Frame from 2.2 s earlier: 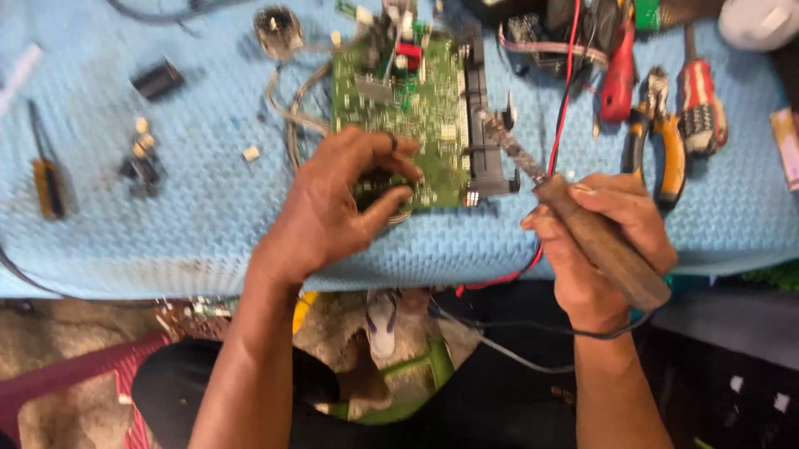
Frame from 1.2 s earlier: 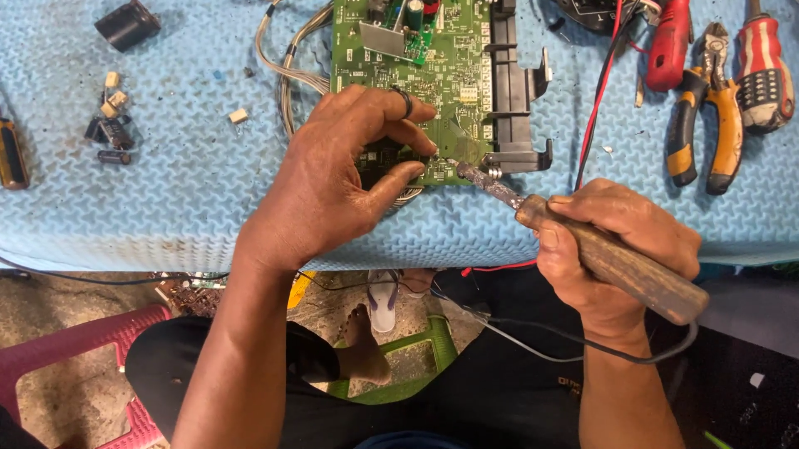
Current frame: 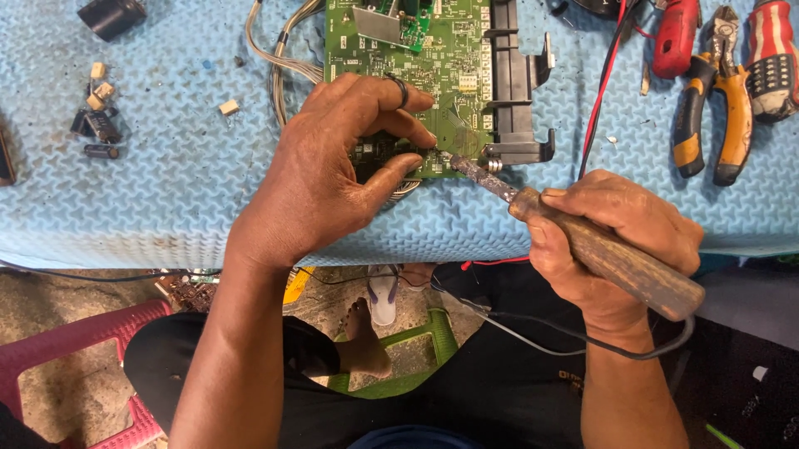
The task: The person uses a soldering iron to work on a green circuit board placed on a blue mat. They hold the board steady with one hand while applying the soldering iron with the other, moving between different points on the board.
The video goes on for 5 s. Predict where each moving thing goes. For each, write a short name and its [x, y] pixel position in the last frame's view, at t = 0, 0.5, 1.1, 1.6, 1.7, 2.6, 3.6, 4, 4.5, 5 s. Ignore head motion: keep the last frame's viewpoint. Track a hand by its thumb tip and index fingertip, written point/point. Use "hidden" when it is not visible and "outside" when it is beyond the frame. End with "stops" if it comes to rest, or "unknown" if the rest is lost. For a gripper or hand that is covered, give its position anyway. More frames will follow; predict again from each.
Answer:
left hand: [423, 156]/[424, 108] [421, 158]/[425, 112] [422, 155]/[429, 110] [423, 157]/[431, 112] [424, 158]/[432, 114] [426, 158]/[426, 125] [424, 157]/[426, 117] stops

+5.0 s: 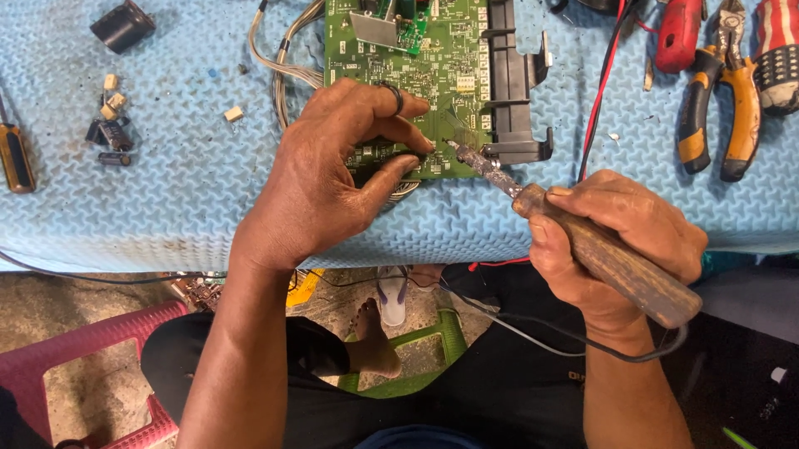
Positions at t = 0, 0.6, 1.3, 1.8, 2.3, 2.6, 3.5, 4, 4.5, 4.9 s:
left hand: [415, 156]/[417, 114] [410, 157]/[416, 122] [384, 156]/[417, 121] [385, 155]/[419, 121] [382, 156]/[417, 122] [381, 157]/[418, 123] [379, 158]/[415, 131] [384, 156]/[415, 131] stops
right hand: [538, 219]/[560, 202] [532, 226]/[553, 206] [529, 227]/[550, 207] stops

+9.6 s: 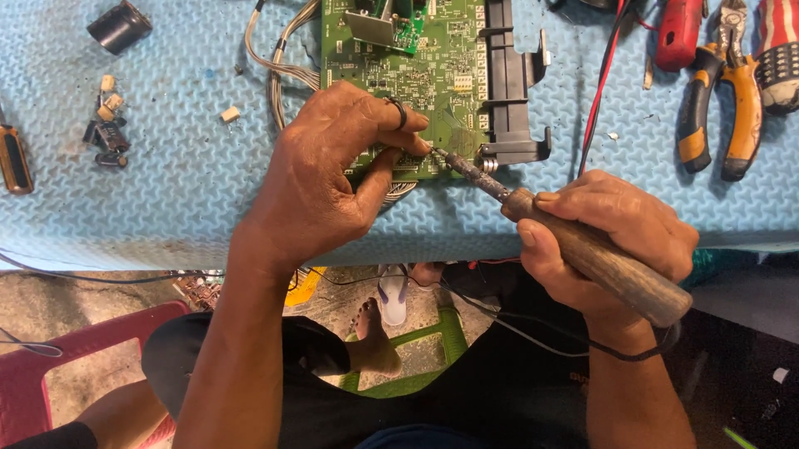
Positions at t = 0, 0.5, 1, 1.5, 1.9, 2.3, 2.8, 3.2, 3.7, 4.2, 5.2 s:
left hand: [391, 154]/[421, 126] [391, 159]/[419, 127] [392, 152]/[422, 130] [393, 152]/[424, 129] [390, 155]/[423, 129] [393, 153]/[421, 130] [391, 151]/[414, 142] [394, 158]/[412, 146] [396, 159]/[415, 154] stops

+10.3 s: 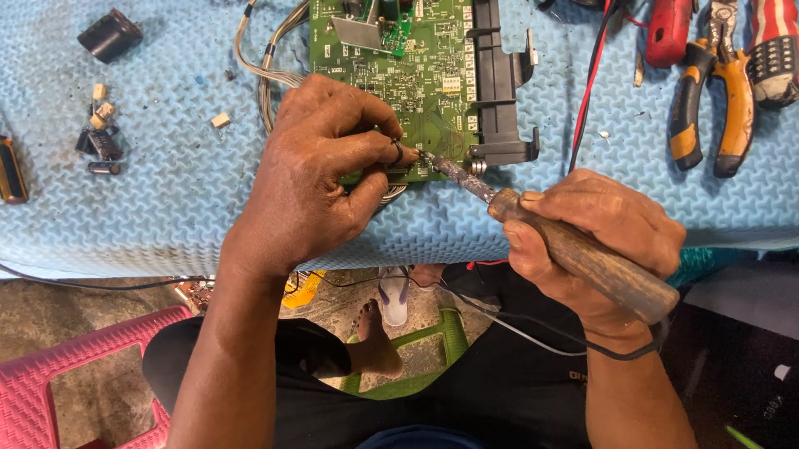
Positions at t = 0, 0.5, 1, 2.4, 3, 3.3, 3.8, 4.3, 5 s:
wooden-handled soldering iron: [551, 232] [550, 232] [550, 232] [555, 234] [550, 230] [549, 230] [572, 227] [584, 188] [554, 154]
left hand: [382, 155]/[403, 164] [382, 157]/[403, 166] [384, 154]/[403, 167] [383, 153]/[403, 160] [385, 151]/[400, 159] [385, 152]/[398, 162] [382, 154]/[394, 160] [377, 145]/[390, 154] [313, 96]/[303, 43]
right hand: [511, 229]/[535, 213] [512, 224]/[537, 214] [514, 222]/[539, 212] [515, 222]/[537, 210] [508, 227]/[536, 213] [511, 223]/[533, 211] [541, 226]/[569, 206] [544, 212]/[604, 185] [490, 188]/[543, 150]

